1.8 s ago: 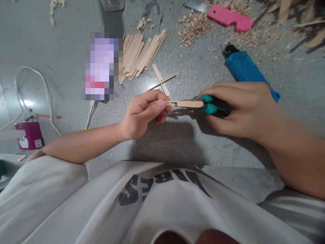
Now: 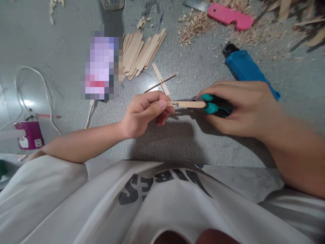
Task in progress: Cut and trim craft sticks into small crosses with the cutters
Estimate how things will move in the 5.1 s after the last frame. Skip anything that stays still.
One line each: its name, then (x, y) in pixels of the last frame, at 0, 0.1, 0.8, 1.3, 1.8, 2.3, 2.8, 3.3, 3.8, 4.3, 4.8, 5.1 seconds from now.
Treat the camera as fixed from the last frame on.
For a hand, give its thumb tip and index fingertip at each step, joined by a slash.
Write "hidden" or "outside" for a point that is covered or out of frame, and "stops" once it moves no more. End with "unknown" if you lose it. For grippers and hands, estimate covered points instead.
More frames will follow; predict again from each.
left hand: (175, 96)/(169, 115) (178, 101)/(170, 118) (179, 99)/(171, 120) (183, 109)/(170, 124) (179, 106)/(171, 116) (178, 109)/(171, 119) (177, 107)/(171, 118) (178, 111)/(171, 120) (180, 114)/(169, 116) (178, 113)/(168, 116) (174, 106)/(167, 114) (176, 109)/(167, 117)
right hand: (205, 107)/(199, 105) (206, 106)/(200, 104) (205, 106)/(202, 99) (207, 108)/(203, 100) (204, 108)/(199, 101) (204, 111)/(199, 104) (203, 110)/(197, 105) (201, 112)/(195, 106) (202, 111)/(195, 106) (203, 111)/(198, 106) (204, 107)/(196, 102) (202, 110)/(195, 104)

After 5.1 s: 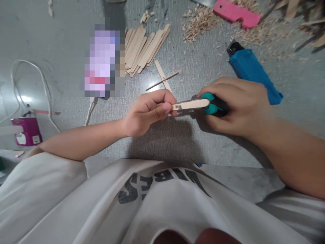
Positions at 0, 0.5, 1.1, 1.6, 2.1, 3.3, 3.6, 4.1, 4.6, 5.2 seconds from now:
slotted wooden craft stick: (186, 106) (186, 105) (187, 110) (187, 109) (188, 108) (187, 103) (187, 102) (186, 103) (186, 98) (186, 99)

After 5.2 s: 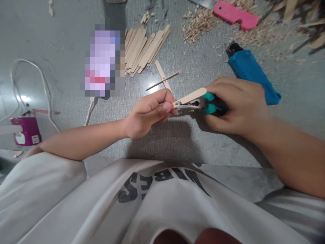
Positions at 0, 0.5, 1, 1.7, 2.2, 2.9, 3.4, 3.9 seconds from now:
slotted wooden craft stick: (186, 99) (185, 100) (186, 102) (181, 95) (185, 95) (185, 99) (181, 93) (176, 84)
teal and black needle-nose pliers: (211, 104) (212, 104) (213, 103) (224, 92) (214, 101) (212, 104) (215, 99) (218, 81)
blue utility knife: (252, 73) (252, 73) (252, 73) (252, 73) (252, 73) (252, 73) (252, 73) (250, 55)
left hand: (182, 107)/(165, 113) (183, 103)/(164, 112) (183, 108)/(168, 114) (181, 106)/(162, 110) (182, 105)/(166, 109) (183, 102)/(166, 110) (179, 100)/(166, 108) (177, 95)/(166, 97)
right hand: (203, 109)/(197, 102) (204, 108)/(199, 103) (206, 109)/(198, 106) (211, 102)/(211, 99) (208, 106)/(204, 102) (207, 108)/(200, 104) (204, 104)/(202, 99) (200, 92)/(210, 73)

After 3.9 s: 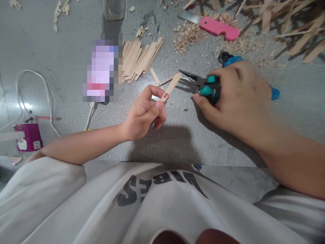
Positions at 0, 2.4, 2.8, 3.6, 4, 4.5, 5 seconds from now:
slotted wooden craft stick: (169, 89) (164, 80) (167, 81) (170, 84) stops
blue utility knife: (235, 62) (213, 88) (199, 98) (209, 91) (199, 100) (200, 99) (200, 98)
left hand: (170, 100)/(161, 101) (169, 88)/(166, 103) (168, 90)/(166, 106) (172, 92)/(170, 104) (177, 93)/(162, 113) (176, 93)/(165, 111) (177, 93)/(169, 109)
right hand: (193, 96)/(202, 78) (204, 104)/(198, 70) (197, 106)/(177, 101) (201, 98)/(186, 92) (195, 105)/(177, 102) (197, 104)/(177, 99) (201, 102)/(179, 97)

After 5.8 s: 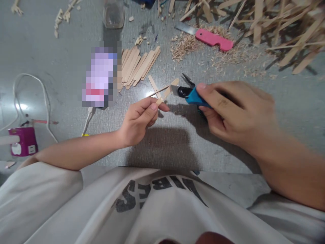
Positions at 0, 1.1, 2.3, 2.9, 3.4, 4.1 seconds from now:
slotted wooden craft stick: (167, 94) (165, 97) (172, 110) (170, 115) (172, 122) (170, 123)
blue utility knife: (202, 98) (196, 114) (191, 120) (190, 124) (188, 129) (188, 129)
left hand: (166, 100)/(165, 112) (162, 99)/(152, 108) (168, 121)/(161, 120) (164, 126)/(156, 125) (168, 138)/(152, 128) (165, 136)/(151, 127)
right hand: (201, 105)/(187, 88) (191, 114)/(186, 96) (186, 124)/(177, 108) (188, 126)/(175, 110) (186, 129)/(169, 116) (187, 129)/(170, 119)

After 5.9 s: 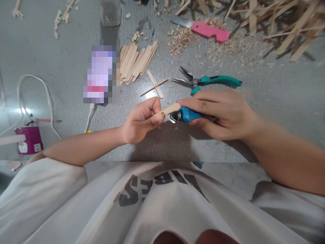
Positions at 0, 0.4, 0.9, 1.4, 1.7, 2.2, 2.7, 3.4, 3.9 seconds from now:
slotted wooden craft stick: (168, 110) (164, 100) (177, 103) (166, 100) (155, 83) (172, 78) (167, 83) (166, 91) (171, 99)
blue utility knife: (191, 115) (194, 111) (196, 129) (218, 97) (234, 65) (229, 58) (245, 57) stops
wooden craft stick cross: (155, 86) (155, 86) (155, 86) (155, 86) (155, 86) (151, 83) (155, 93) (191, 77) (174, 101)
left hand: (167, 120)/(149, 117) (167, 104)/(151, 112) (176, 109)/(167, 120) (161, 106)/(152, 107) (151, 91)/(144, 92) (170, 93)/(150, 103) (170, 104)/(149, 116) (167, 97)/(154, 103) (161, 108)/(159, 112)
right hand: (189, 121)/(172, 107) (186, 120)/(177, 106) (178, 119)/(170, 116) (195, 93)/(197, 85) (215, 71)/(224, 52) (207, 71)/(222, 49) (168, 100)/(171, 103) (193, 86)/(186, 89) (179, 106)/(176, 110)

